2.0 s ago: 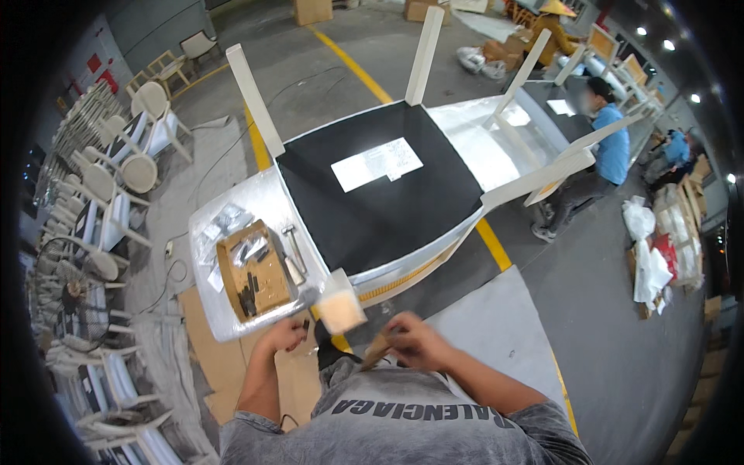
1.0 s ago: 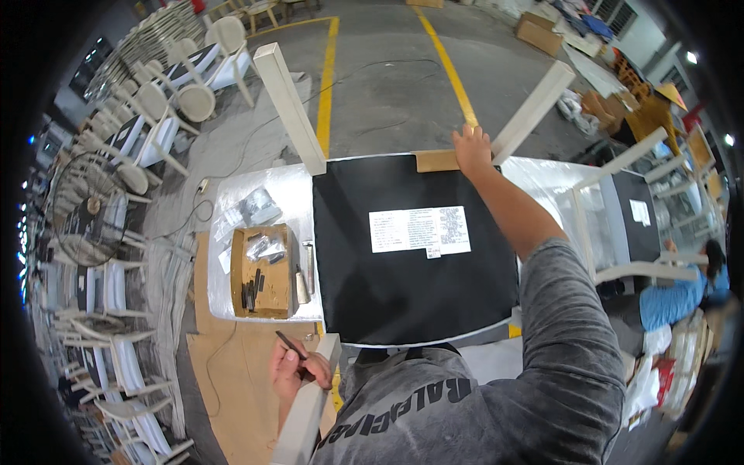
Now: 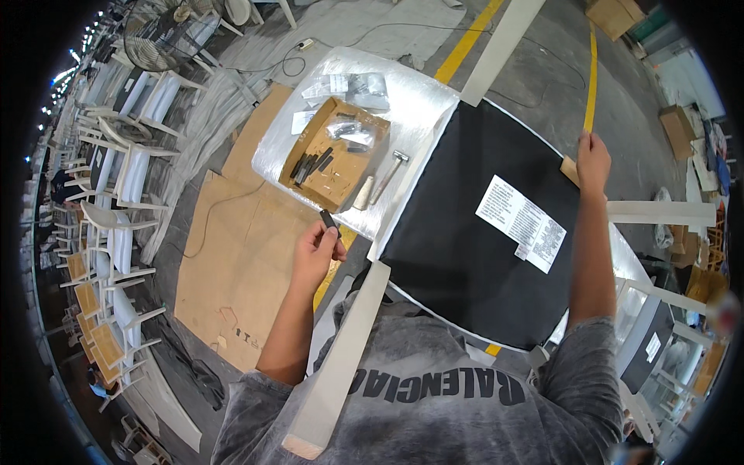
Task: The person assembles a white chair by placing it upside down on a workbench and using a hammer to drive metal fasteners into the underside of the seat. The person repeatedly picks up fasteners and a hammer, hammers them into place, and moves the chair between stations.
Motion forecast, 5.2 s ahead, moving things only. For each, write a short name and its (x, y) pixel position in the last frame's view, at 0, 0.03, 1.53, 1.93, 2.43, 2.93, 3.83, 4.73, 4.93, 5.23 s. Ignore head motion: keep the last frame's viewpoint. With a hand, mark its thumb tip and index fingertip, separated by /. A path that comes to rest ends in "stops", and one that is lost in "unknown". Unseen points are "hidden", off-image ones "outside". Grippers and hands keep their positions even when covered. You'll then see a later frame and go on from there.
small steel hammer: (389, 176) (389, 176) (491, 186) (565, 225) stops
small dark metal nameplate: (329, 222) (318, 229) (345, 329) (439, 267) (564, 166) (538, 159) (536, 161) (544, 152) stops
left hand: (333, 230)/(337, 241) (324, 234)/(328, 245) (340, 335)/(334, 341) (521, 207)/(511, 205) (552, 164)/(566, 154) (535, 165)/(537, 155) (524, 162)/(529, 153) (533, 151)/(541, 147) stops
right hand: (578, 133)/(578, 144) (562, 126)/(561, 136) (496, 210)/(490, 190) (566, 227)/(567, 216) (578, 174)/(568, 175) (548, 165)/(544, 161) (563, 185)/(570, 170) stops

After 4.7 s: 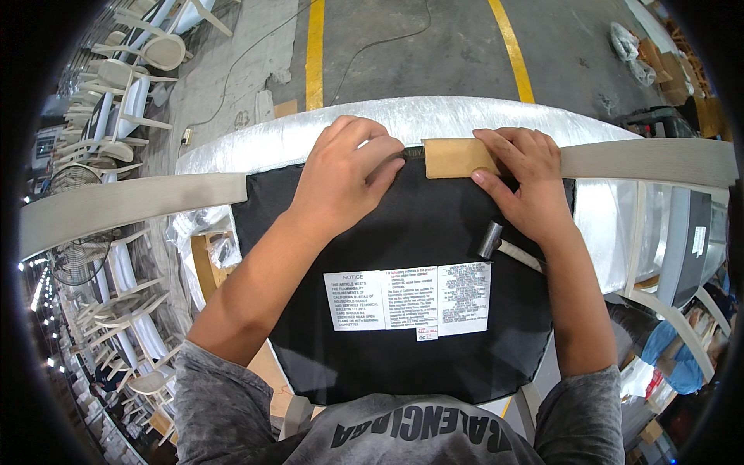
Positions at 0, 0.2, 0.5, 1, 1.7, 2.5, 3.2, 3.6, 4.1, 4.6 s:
brown cardboard angle strip: (463, 158) (462, 158) (462, 158) (476, 145) (450, 345) (453, 350) (469, 350) stops
tiny metal nail: hidden hidden hidden hidden hidden hidden hidden (429, 235) (448, 246) (491, 177)
left hand: (392, 162)/(397, 149) (394, 165)/(399, 151) (396, 164)/(398, 151) (399, 164)/(401, 147) (225, 313)/(225, 323) (250, 291)/(244, 290) (218, 306)/(215, 308) (420, 245)/(424, 242) (441, 252)/(447, 253) (398, 161)/(404, 144)
right hand: (483, 174)/(483, 136) (484, 174)/(484, 136) (484, 175)/(484, 136) (502, 178)/(508, 125) (466, 366)/(462, 342) (470, 352)/(470, 332) (468, 309)/(474, 299) (458, 268)/(454, 258) (466, 259)/(467, 255) (503, 192)/(505, 182)

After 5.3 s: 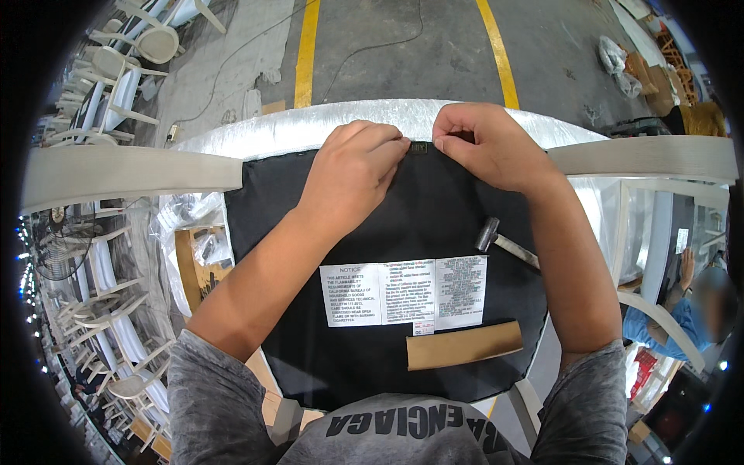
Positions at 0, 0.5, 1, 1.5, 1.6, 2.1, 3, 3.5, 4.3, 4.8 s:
small steel hammer: (509, 245) (509, 245) (509, 245) (509, 245) (509, 245) (509, 245) (509, 245) (498, 186) (461, 161) (490, 159)
right hand: (444, 143)/(447, 141) (438, 143)/(442, 141) (437, 144)/(442, 143) (436, 139)/(448, 139) (435, 139)/(444, 138) (437, 139)/(443, 136) (477, 154)/(482, 150) (514, 218)/(519, 200) (488, 186)/(487, 163) (496, 184)/(501, 163)

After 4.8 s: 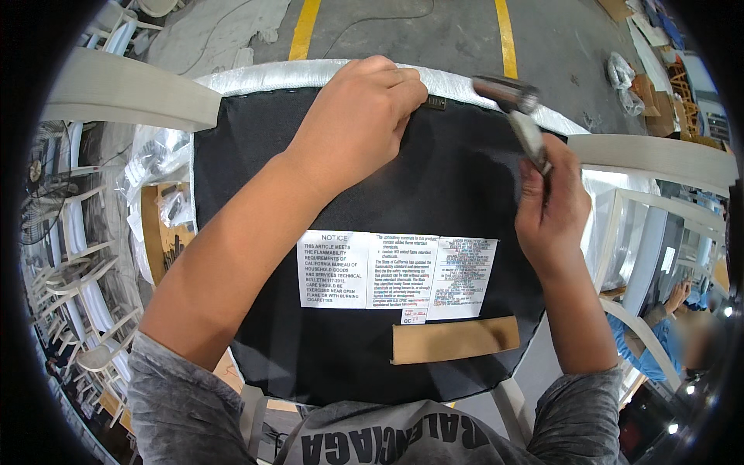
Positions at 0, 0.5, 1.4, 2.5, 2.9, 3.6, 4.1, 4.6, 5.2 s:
small steel hammer: (525, 130) (504, 188) (517, 197) (496, 210) stops
small dark metal nameplate: (432, 102) (439, 103) (414, 100) stops
tiny metal nail: hidden hidden hidden (437, 188) (465, 180) (415, 95) (408, 94) stops
left hand: (406, 103)/(423, 97) (417, 108)/(430, 93) (206, 251)/(203, 254) (421, 178)/(423, 186) (403, 144)/(406, 139) (388, 114)/(401, 92) (397, 94)/(401, 91) stops
right hand: (522, 161)/(533, 139) (526, 207)/(530, 191) (534, 211)/(539, 194) (451, 209)/(456, 194) (484, 188)/(489, 178) (429, 95)/(431, 94) (425, 98)/(429, 97) stops

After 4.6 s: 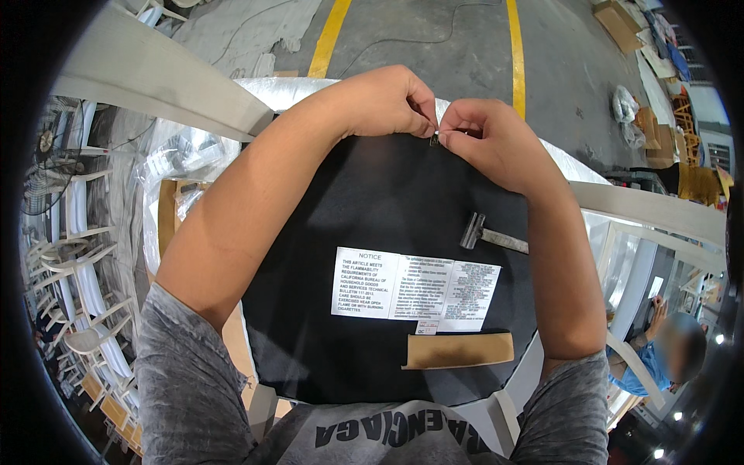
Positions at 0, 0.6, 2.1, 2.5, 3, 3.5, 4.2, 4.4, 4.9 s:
small steel hammer: (498, 238) (498, 238) (498, 238) (499, 229) (472, 161) (522, 176) (561, 208) (476, 159) (547, 179)
right hand: (449, 138)/(451, 137) (448, 139)/(451, 137) (483, 174)/(492, 168) (513, 246)/(522, 228) (490, 194)/(494, 171) (505, 198)/(511, 175) (511, 209)/(517, 191) (489, 192)/(499, 171) (527, 204)/(538, 186)

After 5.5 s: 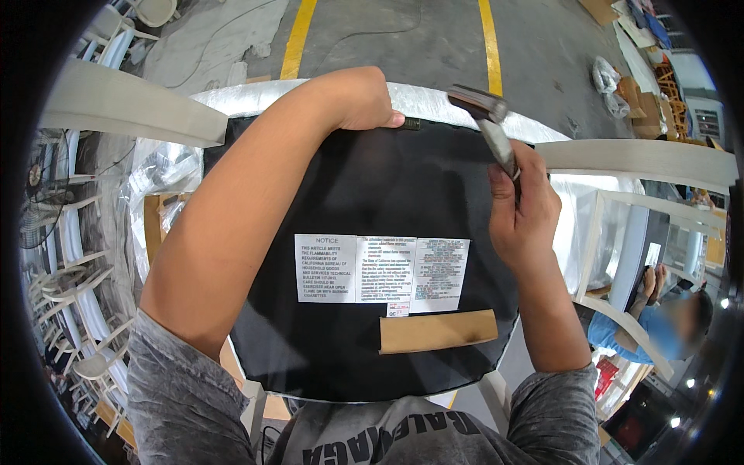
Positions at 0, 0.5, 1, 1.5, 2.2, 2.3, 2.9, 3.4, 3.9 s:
small steel hammer: (495, 137) (454, 135) (505, 140) (404, 140) (468, 137) (467, 138) (458, 135) (504, 136) (425, 130)
left hand: (395, 120)/(373, 118) (395, 119)/(377, 117) (388, 119)/(381, 112) (355, 112)/(351, 105) (394, 121)/(357, 118) (391, 118)/(354, 119) (389, 116)/(350, 121) (383, 119)/(355, 120) (361, 114)/(348, 108)
right hand: (488, 166)/(494, 148) (481, 167)/(485, 143) (497, 172)/(503, 153) (438, 173)/(441, 150) (484, 167)/(488, 153) (482, 170)/(488, 155) (480, 166)/(485, 147) (502, 167)/(508, 149) (446, 153)/(454, 134)

